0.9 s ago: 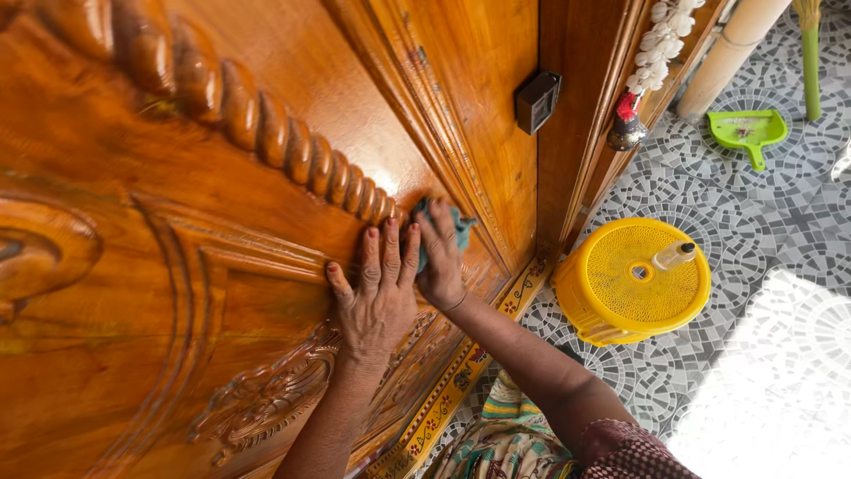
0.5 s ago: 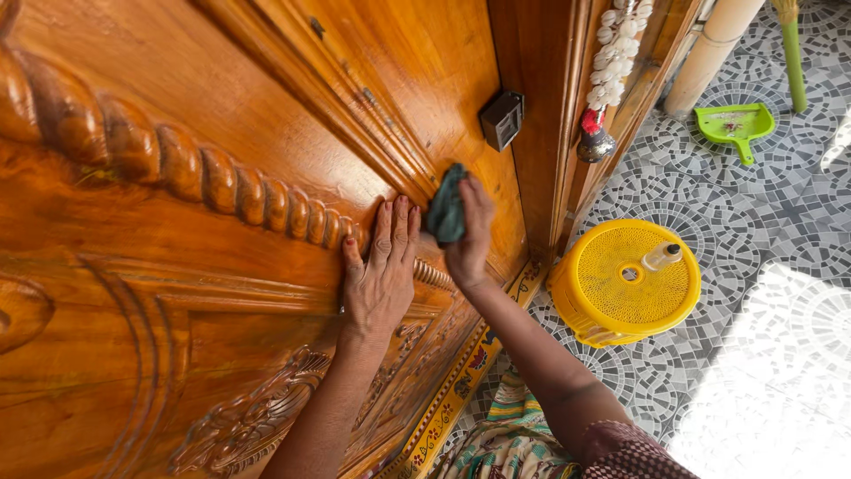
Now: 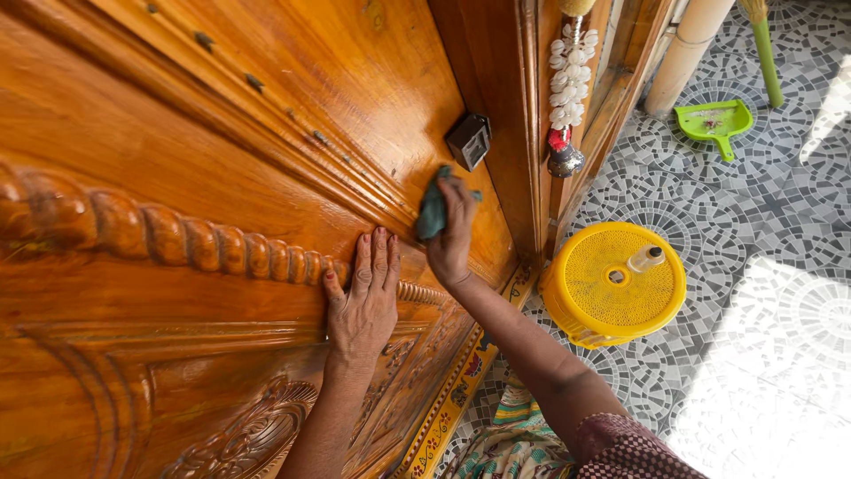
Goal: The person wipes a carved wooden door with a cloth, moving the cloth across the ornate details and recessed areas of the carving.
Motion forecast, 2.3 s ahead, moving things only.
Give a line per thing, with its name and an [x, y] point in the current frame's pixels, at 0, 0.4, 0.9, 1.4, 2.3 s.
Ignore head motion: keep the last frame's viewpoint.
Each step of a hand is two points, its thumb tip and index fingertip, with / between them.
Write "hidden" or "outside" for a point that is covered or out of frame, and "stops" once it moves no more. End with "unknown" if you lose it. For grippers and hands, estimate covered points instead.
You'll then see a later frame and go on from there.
teal cleaning cloth: [436, 205] [458, 199] [466, 230] [441, 236] [420, 313]
left hand: [389, 275]/[388, 234] [396, 271]/[397, 234] [400, 276]/[401, 239] [387, 315]/[385, 277] [373, 370]/[369, 338]
right hand: [440, 223]/[442, 188] [462, 229]/[471, 178] [465, 249]/[475, 207] [441, 259]/[447, 216] [421, 333]/[416, 308]

